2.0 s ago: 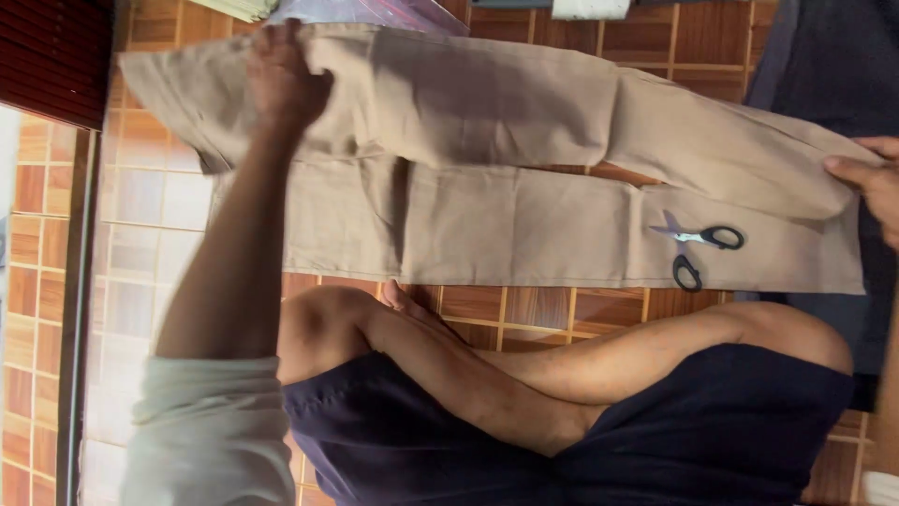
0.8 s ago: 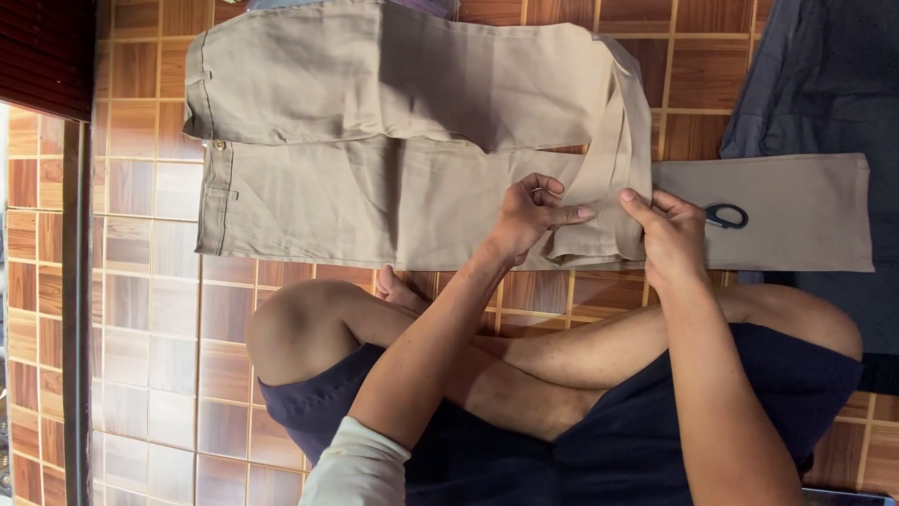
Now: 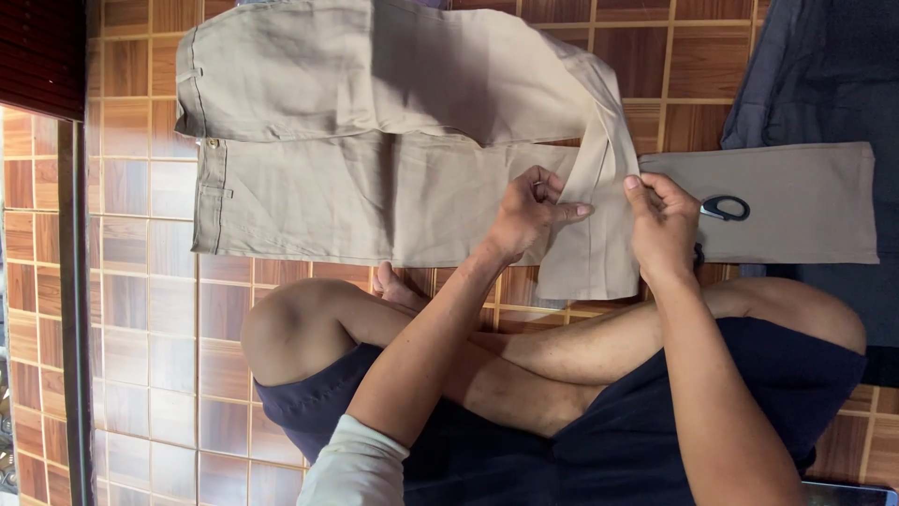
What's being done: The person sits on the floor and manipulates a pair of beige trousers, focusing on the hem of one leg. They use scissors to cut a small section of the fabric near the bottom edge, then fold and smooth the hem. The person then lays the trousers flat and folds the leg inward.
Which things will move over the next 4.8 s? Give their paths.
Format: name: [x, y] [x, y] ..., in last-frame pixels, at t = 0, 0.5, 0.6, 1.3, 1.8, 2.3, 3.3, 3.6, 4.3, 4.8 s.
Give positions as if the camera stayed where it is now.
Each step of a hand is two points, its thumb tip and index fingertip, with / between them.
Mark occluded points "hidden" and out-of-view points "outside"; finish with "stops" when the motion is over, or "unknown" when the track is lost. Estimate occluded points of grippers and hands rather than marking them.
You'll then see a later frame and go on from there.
beige trousers: [471, 141] [471, 141] [470, 140] [460, 143] [439, 141] [452, 145] [459, 142] [460, 141] [465, 158] [413, 158]
left hand: [590, 211]/[565, 192] [593, 191]/[568, 206] [592, 196]/[565, 206] [564, 167]/[537, 112] [547, 138]/[527, 134] [556, 166]/[584, 138] [544, 140]/[548, 139] [566, 149]/[555, 136] [484, 105]/[521, 111] [485, 115]/[492, 116]
right hand: [633, 177]/[628, 182] [638, 173]/[629, 186] [635, 171]/[630, 179] [546, 224]/[560, 246] [560, 164]/[563, 161] [573, 174]/[567, 175] [565, 161]/[563, 160] [570, 156]/[567, 155] [799, 136]/[804, 147] [686, 183]/[666, 160]

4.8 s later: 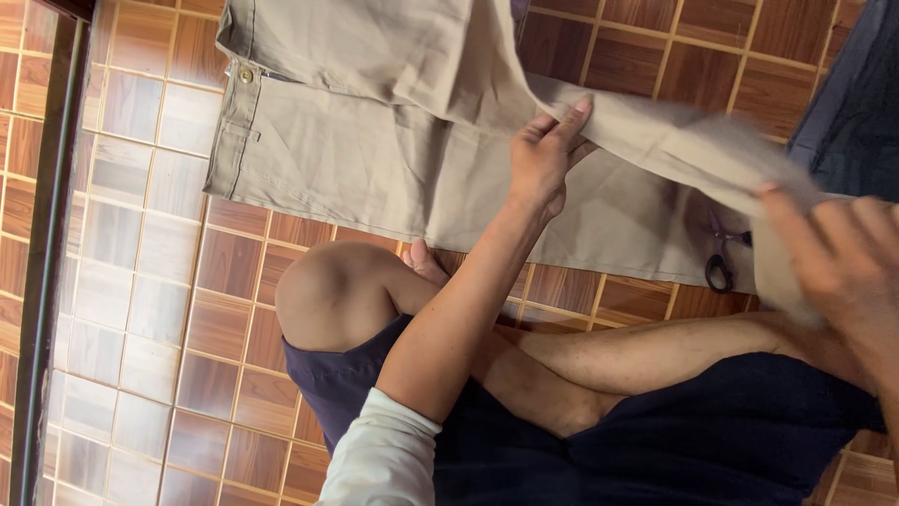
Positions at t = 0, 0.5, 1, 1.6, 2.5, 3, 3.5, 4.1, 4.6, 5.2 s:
beige trousers: [494, 135] [503, 141] [498, 143] [496, 146] [506, 152] [538, 143] [532, 139] [535, 140] stops
black-handled scissors: [723, 252] [723, 252] [723, 252] [723, 252] [723, 252] [723, 252] [723, 252] [723, 252] [741, 226] [766, 127]
left hand: [586, 104]/[590, 106] [568, 152]/[564, 151] [581, 123]/[573, 113] [594, 132]/[597, 118] [609, 139]/[624, 115] [567, 97]/[554, 10] [488, 88]/[492, 66] [591, 206]/[629, 169] [625, 249]/[649, 204] [632, 272]/[652, 226]
right hand: [786, 210]/[768, 184] [705, 228]/[712, 196] [632, 169]/[629, 163] [686, 161]/[679, 184] [829, 236]/[836, 203] unknown

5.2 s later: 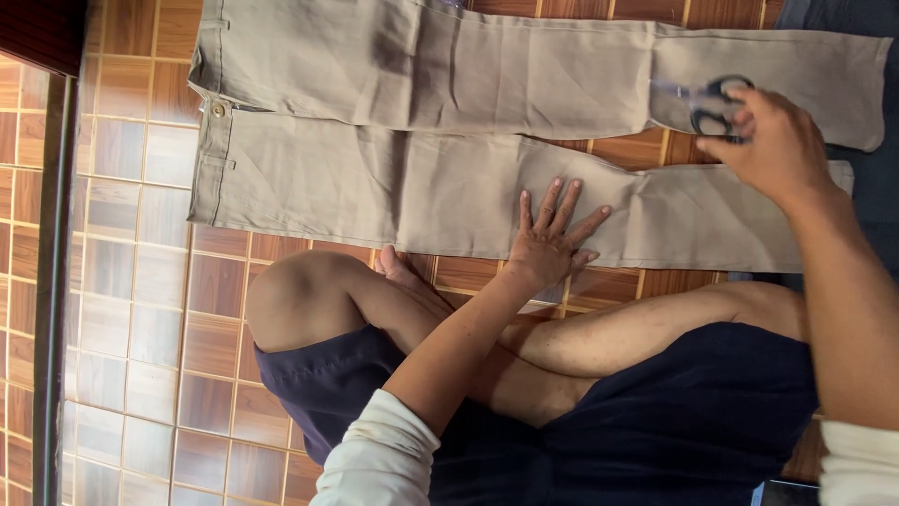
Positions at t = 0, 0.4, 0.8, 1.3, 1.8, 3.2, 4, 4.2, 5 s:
beige trousers: [492, 135] [492, 135] [494, 147] [460, 145] [431, 130] [467, 156] [452, 139] [460, 139] [491, 150]
black-handled scissors: [709, 104] [663, 82] stops
left hand: [594, 256]/[607, 209] [598, 260]/[591, 199] [578, 255]/[558, 198] [554, 274]/[542, 229] [538, 246]/[544, 222] [448, 129]/[446, 86] [431, 100]/[426, 101] [422, 108]/[424, 108] [587, 114]/[583, 120]
right hand: [704, 150]/[729, 92] [786, 197]/[877, 198] [829, 244]/[851, 238] [561, 158]/[557, 130] [507, 96]/[521, 111] [465, 105]/[465, 106] [665, 109]/[652, 94] [724, 130]/[712, 119] [850, 118]/[854, 113]

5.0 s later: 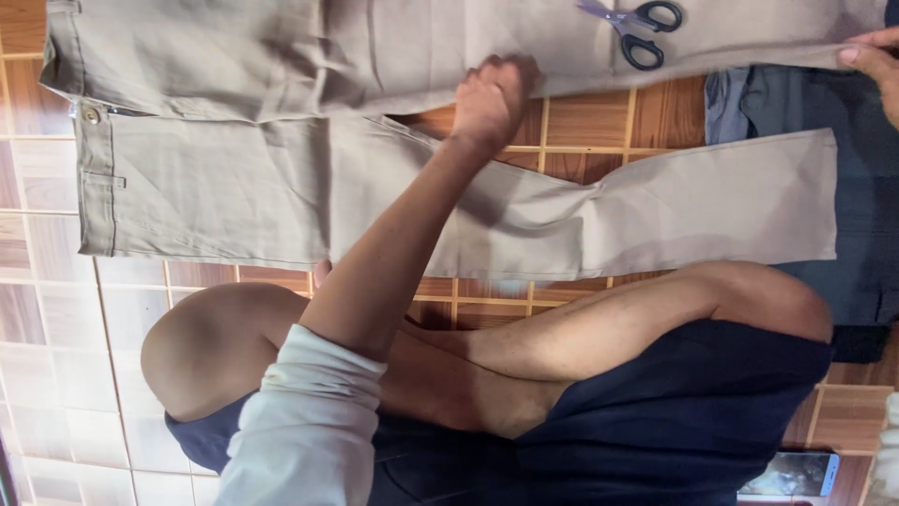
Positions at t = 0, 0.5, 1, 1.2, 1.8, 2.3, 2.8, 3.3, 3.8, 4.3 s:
beige trousers: [428, 126] [431, 126] [432, 127] [426, 129] [431, 139] [431, 138] [442, 140] [433, 140] stops
left hand: [532, 76]/[529, 82] [529, 81]/[524, 76] [529, 67]/[538, 41] [632, 109]/[620, 108] [615, 93]/[621, 108] [698, 122]/[687, 132] [692, 112]/[678, 146] [670, 155]/[666, 160] [694, 136]/[687, 119] [638, 194]/[639, 155]
right hand: [843, 48]/[847, 41] [824, 56]/[832, 52] [723, 85]/[736, 53] [666, 92]/[662, 73] [689, 90]/[688, 85] [722, 158]/[708, 117] [687, 151]/[697, 142] [689, 145]/[687, 147] [696, 146]/[689, 142] [754, 159]/[740, 137]

